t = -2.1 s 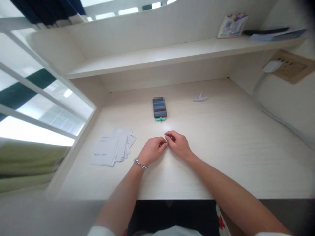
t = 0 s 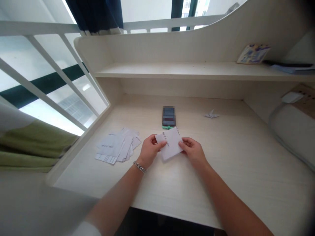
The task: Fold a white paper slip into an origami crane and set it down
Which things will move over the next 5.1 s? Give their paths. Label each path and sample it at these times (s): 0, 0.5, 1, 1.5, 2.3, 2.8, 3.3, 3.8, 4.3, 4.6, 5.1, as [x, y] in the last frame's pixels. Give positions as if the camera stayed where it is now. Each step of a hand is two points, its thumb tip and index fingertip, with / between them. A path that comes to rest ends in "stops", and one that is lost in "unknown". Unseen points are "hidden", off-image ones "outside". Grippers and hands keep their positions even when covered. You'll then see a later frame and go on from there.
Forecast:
white paper slip: [170, 144] [175, 149] [174, 152] [171, 150] [176, 147] stops
left hand: [167, 142]/[164, 138] [168, 144]/[167, 138] [167, 156]/[168, 151] [169, 162]/[171, 155] [170, 147]/[167, 148] [168, 147]/[166, 145] [167, 146]/[164, 143] stops
right hand: [179, 142]/[179, 139] [183, 143]/[182, 139] [181, 144]/[179, 140] [173, 162]/[172, 155] [183, 150]/[184, 152] [184, 150]/[185, 149] stops

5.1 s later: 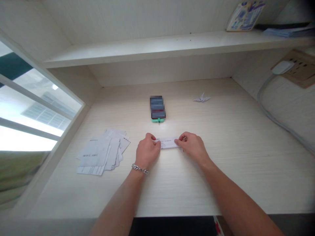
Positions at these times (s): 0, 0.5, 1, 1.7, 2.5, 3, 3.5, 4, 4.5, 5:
white paper slip: [167, 143] [168, 143] [169, 143] [165, 143] [162, 143] [167, 144] [168, 142] [167, 143] [167, 150] [169, 153]
left hand: [158, 142]/[155, 140] [159, 142]/[158, 142] [163, 142]/[159, 142] [164, 144]/[164, 143] [160, 147]/[159, 140] [161, 147]/[158, 139] [161, 147]/[161, 138] [170, 145]/[167, 143] [166, 138]/[166, 140] [166, 139]/[166, 141]
right hand: [177, 141]/[180, 142] [178, 140]/[179, 142] [178, 140]/[178, 141] [164, 159]/[166, 144] [165, 167]/[166, 145] [175, 152]/[174, 144] [174, 147]/[173, 141] [168, 137]/[168, 132] [168, 138]/[169, 135] [168, 138]/[169, 137]

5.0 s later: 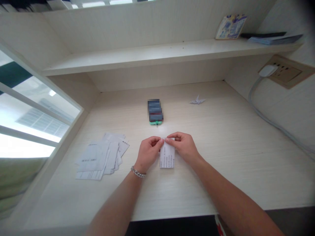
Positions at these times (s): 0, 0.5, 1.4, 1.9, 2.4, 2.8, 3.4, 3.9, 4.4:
white paper slip: [167, 154] [166, 152] [173, 157] [175, 160] [175, 160] [172, 158] [170, 155] [171, 154] [167, 147]
left hand: [164, 141]/[165, 143] [163, 139]/[162, 141] [164, 143]/[166, 144] [162, 146]/[165, 148] [162, 146]/[165, 148] [163, 143]/[163, 146] [153, 138]/[153, 139] [161, 137]/[161, 135] [159, 134]/[159, 138]
right hand: [167, 140]/[167, 139] [168, 138]/[168, 136] [166, 142]/[166, 143] [166, 145]/[165, 146] [166, 145]/[165, 146] [166, 142]/[165, 143] [166, 139]/[166, 141] [166, 139]/[166, 139] [168, 135]/[169, 137]

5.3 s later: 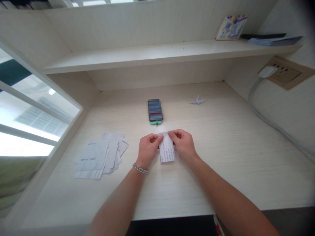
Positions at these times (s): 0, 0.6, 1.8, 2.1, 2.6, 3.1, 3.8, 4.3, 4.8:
white paper slip: [166, 147] [165, 148] [163, 144] [167, 139] [167, 139] [165, 137] [161, 133] [159, 139] [160, 148]
left hand: [164, 138]/[163, 140] [162, 135]/[162, 140] [158, 133]/[160, 137] [165, 139]/[165, 145] [165, 138]/[166, 146] [163, 137]/[163, 143] [160, 134]/[159, 141] [165, 139]/[161, 134] [150, 130]/[148, 128]
right hand: [169, 132]/[169, 135] [168, 135]/[166, 138] [164, 139]/[165, 143] [169, 134]/[169, 139] [169, 134]/[169, 139] [168, 134]/[167, 139] [164, 138]/[166, 143] [164, 139]/[166, 144] [166, 146]/[168, 149]

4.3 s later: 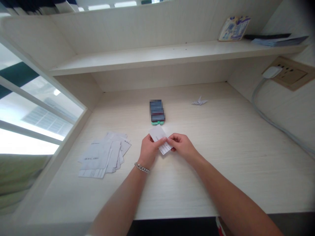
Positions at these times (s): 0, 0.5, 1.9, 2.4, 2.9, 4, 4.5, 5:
white paper slip: [161, 140] [162, 148] [164, 143] [169, 151] [171, 148] [164, 140] [163, 146] [163, 148]
left hand: [167, 139]/[163, 135] [152, 130]/[150, 128] [159, 133]/[159, 135] [162, 147]/[164, 149] [160, 141]/[162, 142] [159, 137]/[159, 138] [164, 142]/[163, 142] [163, 142]/[163, 139]
right hand: [166, 140]/[168, 144] [168, 146]/[170, 150] [168, 138]/[168, 139] [170, 143]/[170, 146] [173, 141]/[173, 143] [171, 137]/[170, 138] [170, 142]/[169, 141] [172, 141]/[167, 137]

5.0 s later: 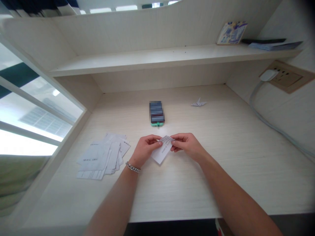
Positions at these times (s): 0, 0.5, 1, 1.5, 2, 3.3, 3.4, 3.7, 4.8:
left hand: [163, 144]/[163, 140] [162, 143]/[164, 143] [166, 146]/[165, 144] [164, 147]/[167, 147] [162, 145]/[166, 144] stops
right hand: [171, 143]/[167, 138] [173, 144]/[168, 142] [169, 147]/[165, 145] [169, 147]/[166, 145] [169, 147]/[165, 145] [169, 142]/[169, 138] stops

